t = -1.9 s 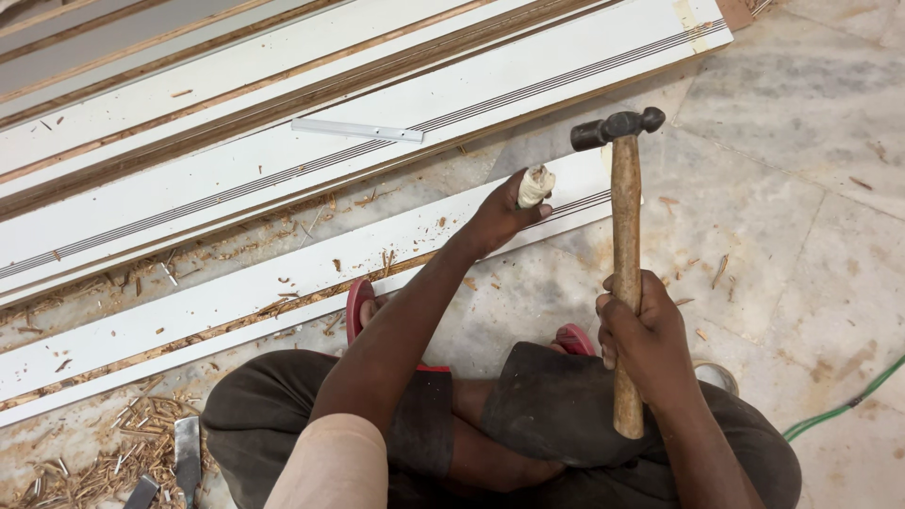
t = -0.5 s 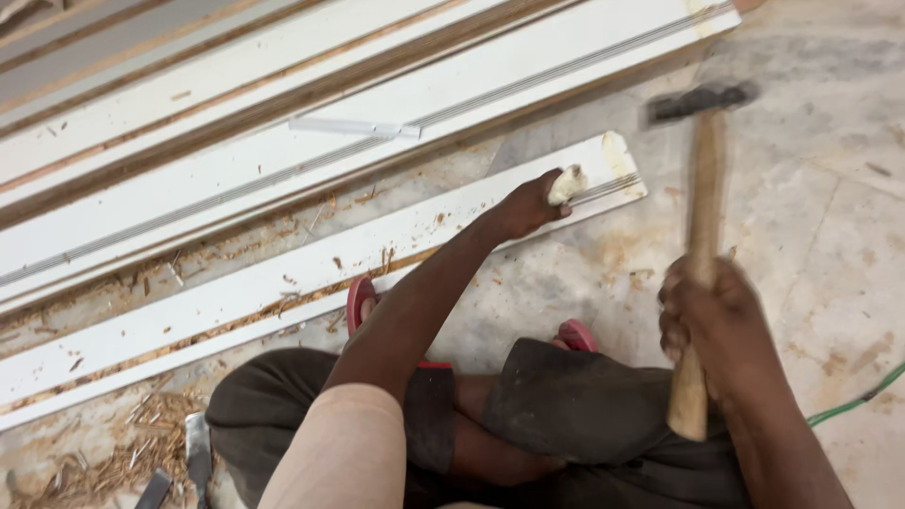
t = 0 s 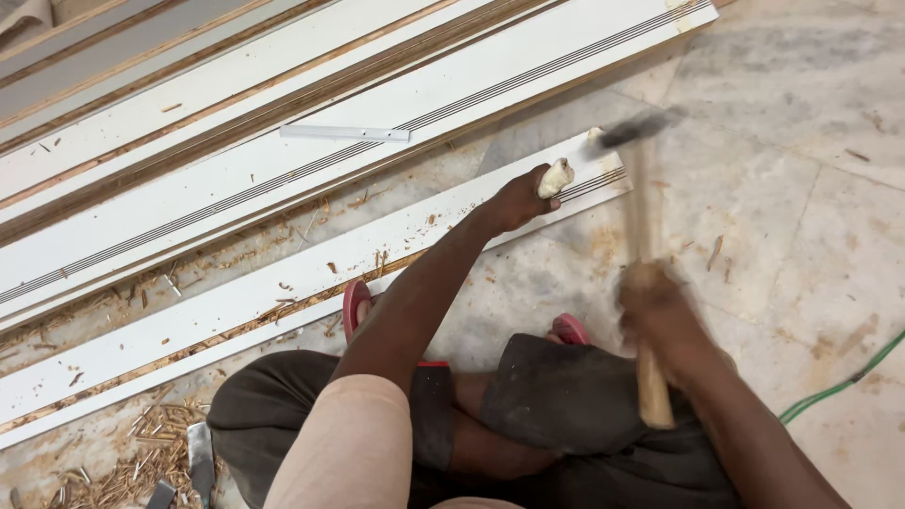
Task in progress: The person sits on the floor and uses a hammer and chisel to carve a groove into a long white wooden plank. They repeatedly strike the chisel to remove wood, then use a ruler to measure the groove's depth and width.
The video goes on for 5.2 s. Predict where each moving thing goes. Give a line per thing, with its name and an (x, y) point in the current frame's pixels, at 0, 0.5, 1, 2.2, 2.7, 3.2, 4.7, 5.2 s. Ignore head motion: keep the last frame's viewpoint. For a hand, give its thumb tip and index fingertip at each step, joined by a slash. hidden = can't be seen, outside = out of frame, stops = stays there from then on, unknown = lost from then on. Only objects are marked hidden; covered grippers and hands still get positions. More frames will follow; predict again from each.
ball-peen hammer with wooden handle: (642, 247) (617, 259) (689, 211) (616, 256) (724, 190) (603, 263) (637, 233) (575, 272)
narrow green chisel with white-taped handle: (550, 187) (533, 201) (531, 181) (523, 204) (523, 185) (521, 187) (454, 234) (309, 235)
left hand: (557, 207)/(554, 180) (543, 217)/(543, 192) (545, 197)/(547, 171) (532, 216)/(527, 181) (536, 204)/(538, 176) (538, 204)/(539, 175) (466, 251)/(465, 226) (336, 236)/(340, 207)
right hand: (615, 286)/(616, 285) (602, 289)/(607, 289) (655, 251)/(662, 243) (605, 295)/(607, 292) (677, 244)/(683, 234) (584, 304)/(589, 295) (623, 260)/(633, 266) (599, 254)/(611, 232)

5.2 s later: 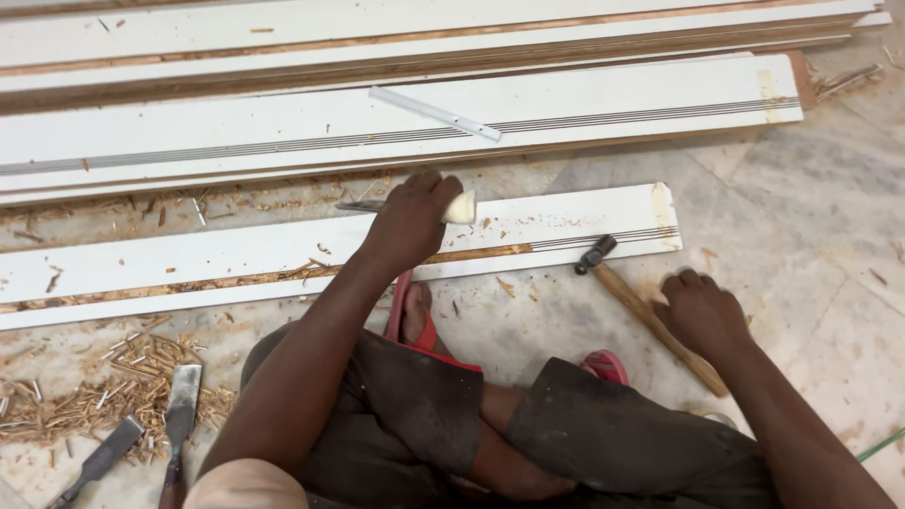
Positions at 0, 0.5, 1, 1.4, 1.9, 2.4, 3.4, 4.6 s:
narrow green chisel with white-taped handle: (410, 208) (404, 192) (470, 206) (468, 217) (354, 219) (395, 183) (419, 200) (422, 178)
flat metal ruler strip with two holes: (436, 113) (433, 128) (566, 209) (549, 230) (494, 248) (474, 267) (461, 259) (472, 236)
left hand: (434, 217)/(453, 191) (431, 197)/(435, 164) (492, 223)/(486, 209) (488, 234)/(484, 228) (366, 223)/(367, 220) (415, 188)/(404, 173) (431, 208)/(428, 189) (434, 185)/(422, 170)
right hand: (654, 308)/(669, 291) (483, 153)/(484, 132) (621, 250)/(619, 258) (588, 270)/(606, 252) (538, 256)/(535, 244) (519, 270)/(510, 255) (497, 265)/(486, 253) (502, 244)/(502, 238)

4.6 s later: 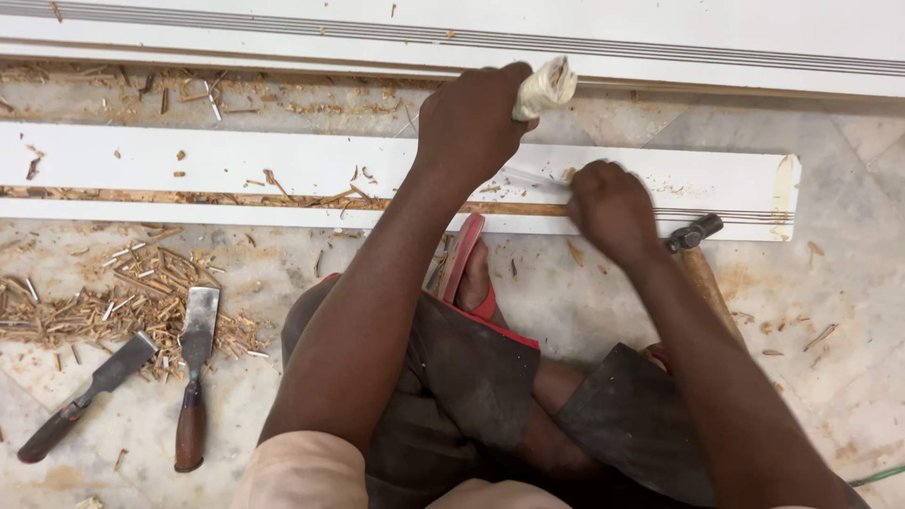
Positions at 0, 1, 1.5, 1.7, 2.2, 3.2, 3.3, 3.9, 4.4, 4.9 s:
narrow green chisel with white-taped handle: (520, 105) (640, 225) (627, 219) (613, 219) (474, 206) (502, 213) (471, 206) (420, 198) stops
flat metal ruler strip with two holes: (544, 181) (455, 139) stops
left hand: (534, 118)/(523, 92) (370, 189)/(359, 120) (398, 238)/(391, 159) (395, 240)/(393, 163) (247, 181)/(214, 125) (241, 153)/(208, 122) (236, 150)/(203, 118) (217, 156)/(179, 126) (206, 156)/(179, 127) (209, 155)/(182, 127)
right hand: (580, 198)/(581, 192) (668, 243)/(662, 217) (649, 235)/(638, 214) (645, 235)/(626, 214) (505, 222)/(457, 198) (519, 225)/(523, 211) (492, 213)/(494, 203) (456, 219)/(423, 200) (450, 216)/(408, 198) (463, 214)/(428, 199)

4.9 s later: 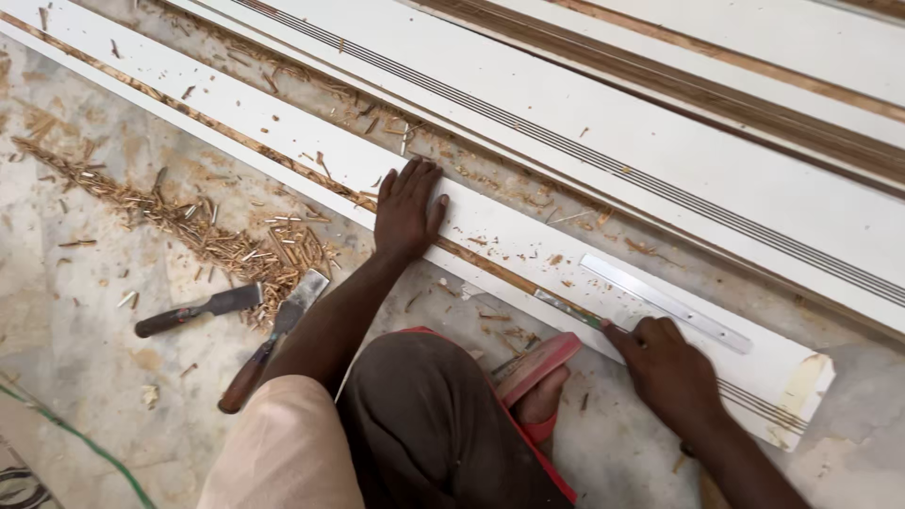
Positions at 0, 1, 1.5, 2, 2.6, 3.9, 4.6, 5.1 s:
narrow green chisel with white-taped handle: (600, 324) (586, 306) (608, 325) (613, 329) (568, 303) (606, 326) (613, 332) (600, 319)
right hand: (639, 363)/(608, 327) (615, 349)/(591, 309) (628, 354)/(623, 333) (630, 356)/(616, 334) (598, 340)/(573, 311) (628, 357)/(610, 329) (636, 355)/(621, 330) (625, 355)/(609, 328)

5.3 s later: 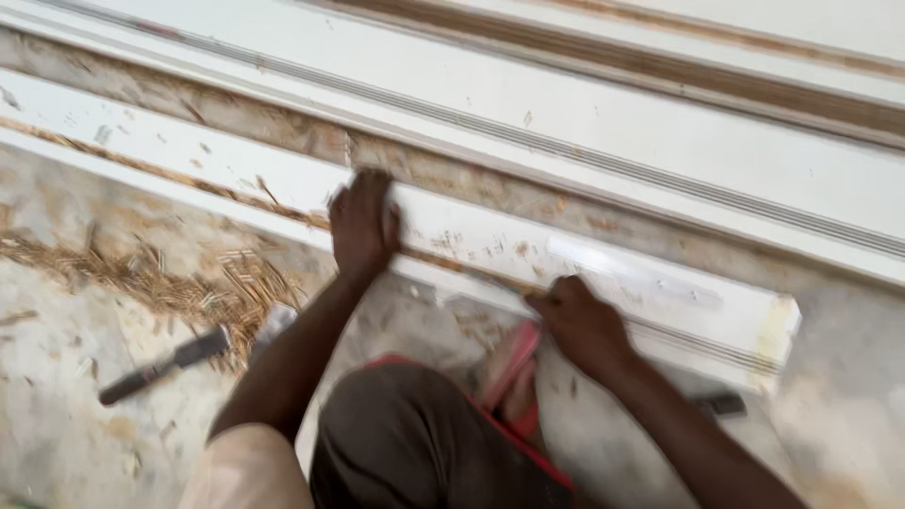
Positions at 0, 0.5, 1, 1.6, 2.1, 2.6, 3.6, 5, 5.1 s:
narrow green chisel with white-taped handle: (529, 294) (556, 314) (564, 317) (541, 297) (526, 296) (550, 319) (477, 293) (536, 313) (534, 310)
left hand: (397, 223)/(390, 193) (403, 226)/(398, 196) (396, 226)/(392, 199) (399, 224)/(392, 194) (397, 223)/(394, 193) (293, 203)/(286, 178) (312, 202)/(306, 182) (308, 199)/(302, 177) (307, 197)/(302, 174)
right hand: (562, 327)/(549, 312) (590, 344)/(566, 322) (585, 338)/(575, 324) (577, 339)/(549, 314) (557, 321)/(535, 304) (581, 342)/(547, 316) (504, 308)/(477, 291) (571, 331)/(526, 310) (569, 329)/(527, 307)

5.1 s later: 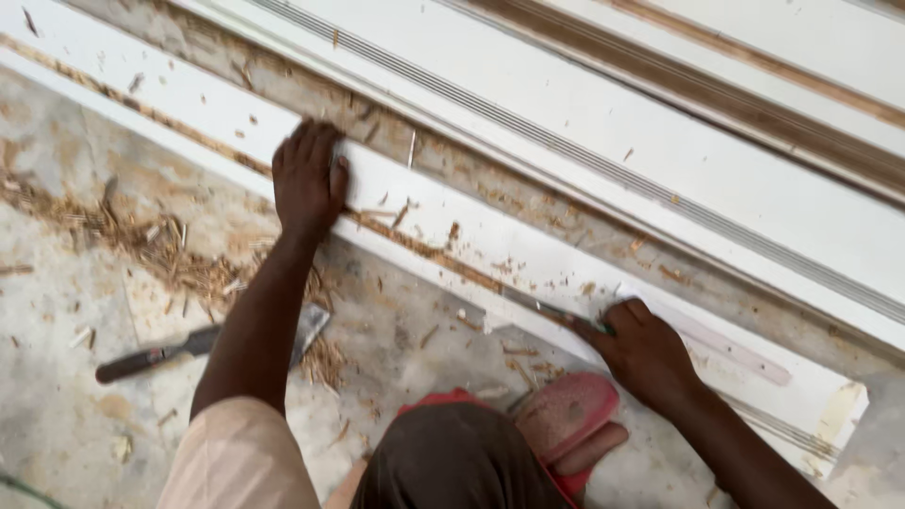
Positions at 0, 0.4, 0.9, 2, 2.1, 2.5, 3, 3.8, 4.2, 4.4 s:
narrow green chisel with white-taped handle: (575, 321) (519, 289) (545, 297) (555, 301) (529, 289) (483, 280) (485, 276) (574, 315) (580, 335) (568, 330)
left hand: (339, 157)/(335, 127) (332, 160)/(329, 130) (334, 155)/(332, 127) (304, 133)/(294, 108) (305, 134)/(296, 110) (303, 138)/(295, 112) (296, 137)/(296, 112) (301, 139)/(302, 113) (365, 159)/(357, 123) (567, 361)/(598, 302)
right hand: (611, 347)/(570, 317) (550, 315)/(519, 289) (575, 315)/(532, 289) (596, 336)/(549, 294) (566, 321)/(522, 283) (514, 306)/(475, 274) (522, 311)/(479, 271) (613, 349)/(578, 313) (594, 358)/(593, 331) (612, 319)/(597, 317)

